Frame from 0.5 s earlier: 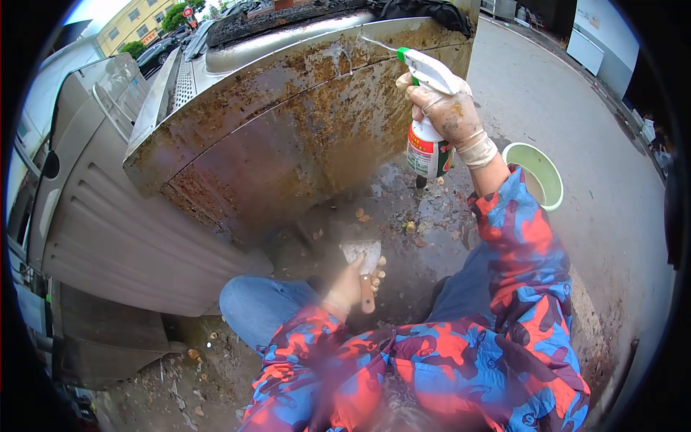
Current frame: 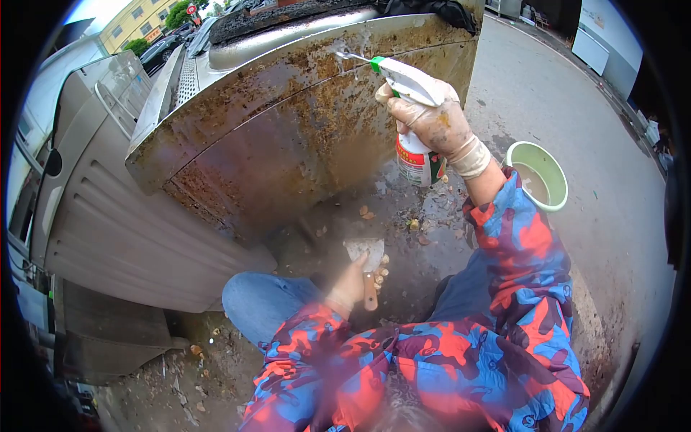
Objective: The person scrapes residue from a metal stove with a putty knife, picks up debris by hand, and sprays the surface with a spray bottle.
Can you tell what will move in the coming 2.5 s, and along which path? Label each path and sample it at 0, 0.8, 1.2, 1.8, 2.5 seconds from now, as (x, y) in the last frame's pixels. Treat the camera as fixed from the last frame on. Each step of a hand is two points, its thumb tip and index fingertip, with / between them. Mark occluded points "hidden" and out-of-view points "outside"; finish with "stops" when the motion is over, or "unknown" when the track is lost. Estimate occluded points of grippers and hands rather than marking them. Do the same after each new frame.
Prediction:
white spray bottle with green nozzle: (419, 135) (407, 167) (386, 173) (384, 159) (404, 197)
right hand: (390, 104)/(382, 84) (385, 154)/(380, 143) (360, 156)/(354, 145) (359, 140)/(356, 128) (383, 180)/(379, 168)

